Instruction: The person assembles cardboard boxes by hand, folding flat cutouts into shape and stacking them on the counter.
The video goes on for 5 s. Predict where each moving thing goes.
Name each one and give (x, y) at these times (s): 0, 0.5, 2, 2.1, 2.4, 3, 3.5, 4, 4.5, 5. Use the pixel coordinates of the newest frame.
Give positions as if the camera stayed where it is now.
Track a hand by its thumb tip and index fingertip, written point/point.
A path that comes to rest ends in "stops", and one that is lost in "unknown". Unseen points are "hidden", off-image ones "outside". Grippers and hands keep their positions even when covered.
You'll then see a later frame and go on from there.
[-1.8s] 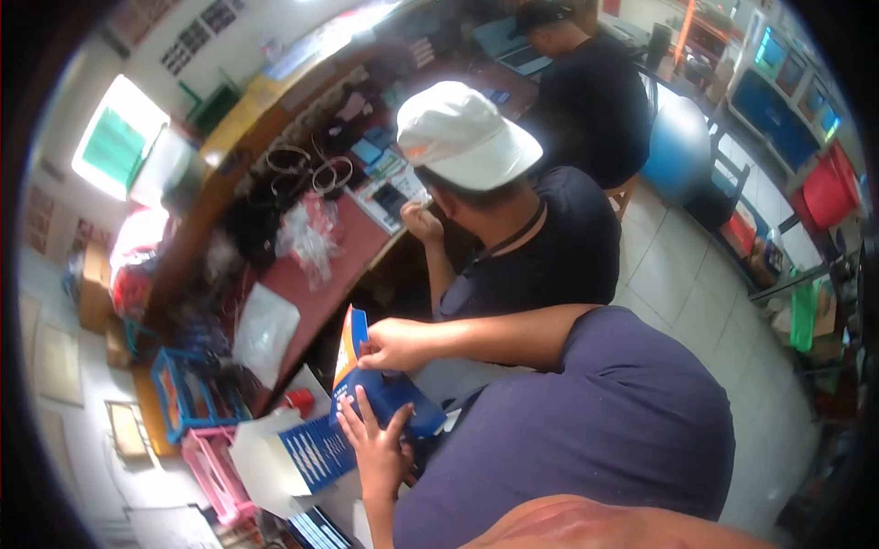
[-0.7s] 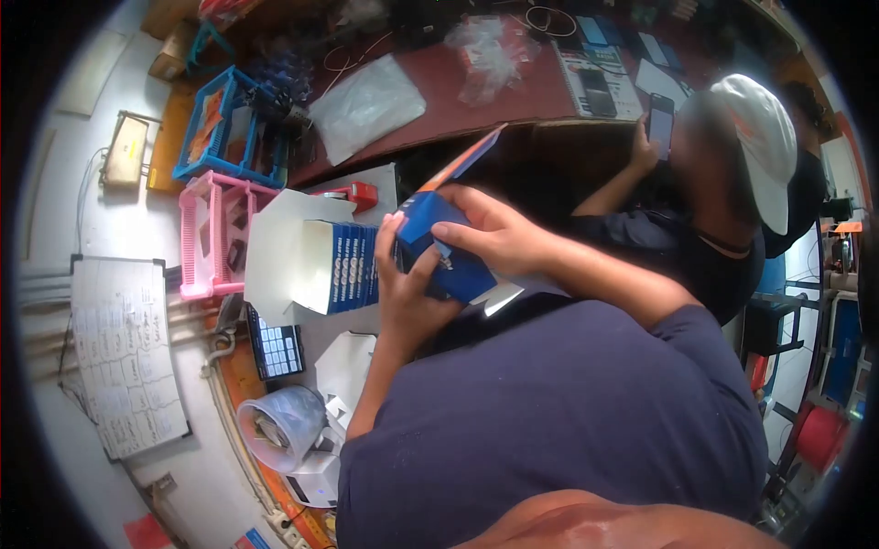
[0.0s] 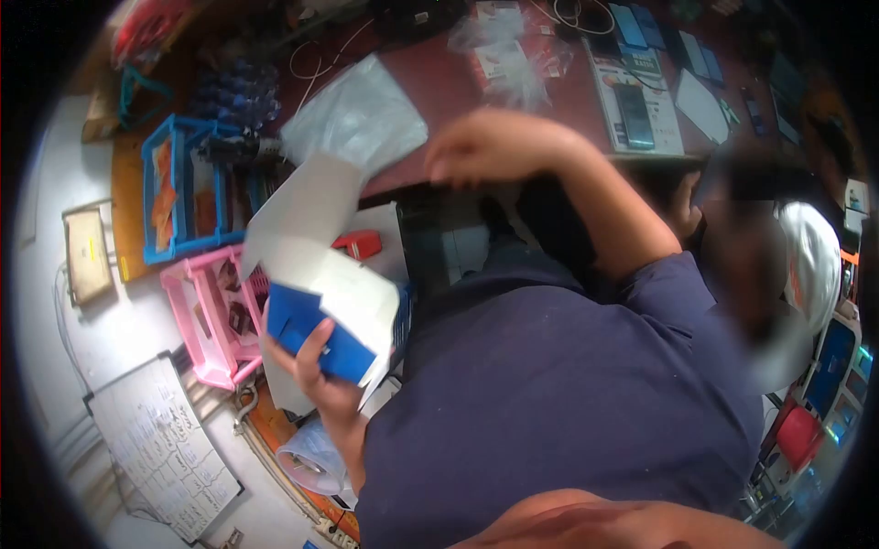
blue and orange cardboard box: (330, 309) (309, 170) (329, 131) (331, 131) (371, 131) (376, 282) (375, 406) (398, 415) (415, 384) (404, 389)
clear plastic bag with red packets: (508, 58) (506, 75) (497, 74) (498, 74) (510, 60) stops
left hand: (380, 347)/(320, 323) (352, 226)/(267, 176) (368, 174)/(295, 133) (369, 175)/(300, 131) (392, 161)/(378, 113) (411, 323)/(397, 291) (432, 430)/(389, 429) (443, 434)/(414, 436) (437, 401)/(424, 400) (425, 397)/(407, 407)
right hand: (439, 175)/(435, 171) (513, 79)/(503, 70) (500, 27)/(505, 14) (502, 30)/(505, 15) (441, 50)/(442, 49) (363, 231)/(359, 221) (348, 390)/(341, 359) (378, 422)/(362, 397) (392, 389)/(383, 377) (394, 396)/(392, 351)

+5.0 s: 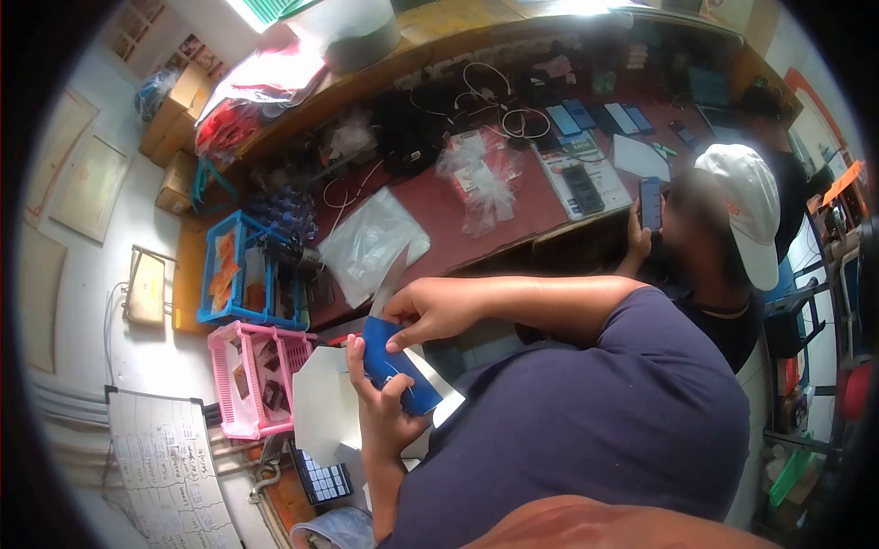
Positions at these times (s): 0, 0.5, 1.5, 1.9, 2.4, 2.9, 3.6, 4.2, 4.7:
blue and orange cardboard box: (404, 364) (397, 365) (368, 372) (346, 394) (330, 396) (344, 399) (327, 388) (338, 404) (324, 462)
stack of nested blue cardboard boxes: (336, 409) (336, 409) (336, 409) (336, 409) (336, 409) (336, 409) (336, 409) (336, 409) (403, 409)
left hand: (426, 391)/(405, 377) (422, 391)/(397, 373) (403, 388)/(379, 383) (392, 398)/(339, 394) (385, 401)/(332, 402) (382, 399)/(340, 403) (372, 401)/(339, 404) (379, 446)/(350, 444) (406, 436)/(396, 436)
right hand: (393, 350)/(396, 333) (385, 352)/(394, 341) (365, 368)/(389, 367) (343, 373)/(352, 368) (347, 392)/(339, 380) (360, 395)/(368, 393) (354, 393)/(353, 382) (311, 386)/(310, 371) (333, 474)/(315, 470)

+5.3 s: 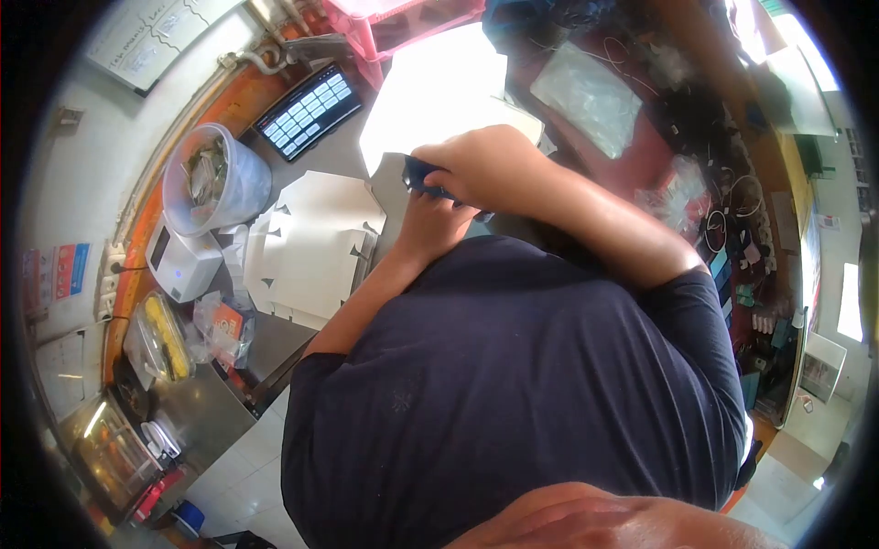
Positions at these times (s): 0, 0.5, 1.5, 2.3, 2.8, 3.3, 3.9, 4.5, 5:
blue and orange cardboard box: (474, 126) (490, 120) (481, 126) (476, 131) (478, 130) (476, 128) (496, 134) (489, 139) (466, 124)
stack of nested blue cardboard boxes: (481, 209) (486, 212) (485, 211) (476, 216) (475, 216) (472, 214) (474, 206) (510, 186) (468, 175)
left hand: (469, 210)/(476, 198) (476, 211)/(478, 202) (472, 218)/(477, 210) (472, 224)/(473, 215) (468, 212)/(471, 209) (467, 204)/(467, 189) (457, 192)/(458, 175) (470, 182)/(452, 178) (417, 112)/(414, 102)
right hand: (436, 183)/(429, 165) (467, 179)/(458, 165) (444, 174)/(449, 160) (450, 171)/(449, 160) (441, 162)/(454, 154) (461, 173)/(466, 158) (470, 178)/(474, 159) (522, 92)/(529, 87) (517, 109)/(515, 121)

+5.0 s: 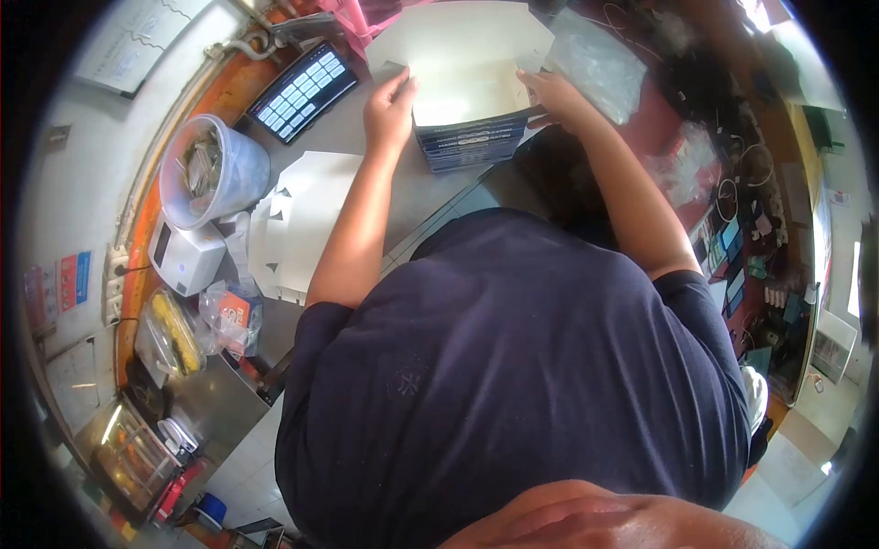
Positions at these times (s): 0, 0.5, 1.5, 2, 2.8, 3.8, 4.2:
blue and white cardboard box cutout: (305, 220) (305, 220) (305, 220) (311, 229) (305, 229) (236, 253) (300, 255)
left hand: (412, 82)/(409, 72) (408, 78)/(401, 74) (392, 213)/(396, 210) (332, 230)/(336, 229) (338, 258)/(337, 264) (255, 243)/(252, 215) (295, 253)/(289, 221)
right hand: (517, 73)/(517, 87) (513, 72)/(514, 81) (512, 74)/(514, 76) (527, 119)/(533, 110) (417, 212)/(414, 200) (305, 231)/(274, 196) (335, 309)/(305, 277)

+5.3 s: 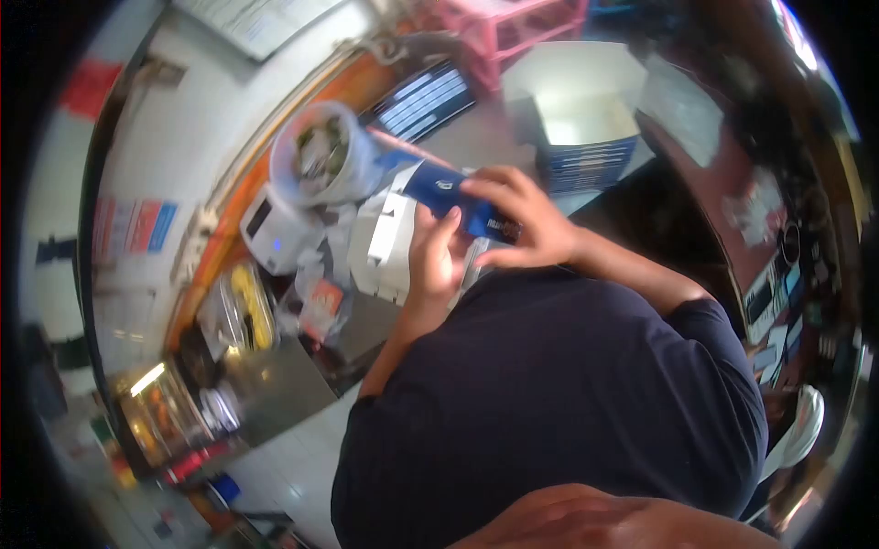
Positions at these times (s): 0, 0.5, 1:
blue and white cardboard box cutout: (450, 199) (417, 220) (391, 191)
left hand: (453, 210)/(448, 175) (422, 247)/(414, 208) (397, 226)/(388, 206)
right hand: (483, 248)/(467, 183) (435, 156)/(435, 136) (418, 155)/(422, 135)

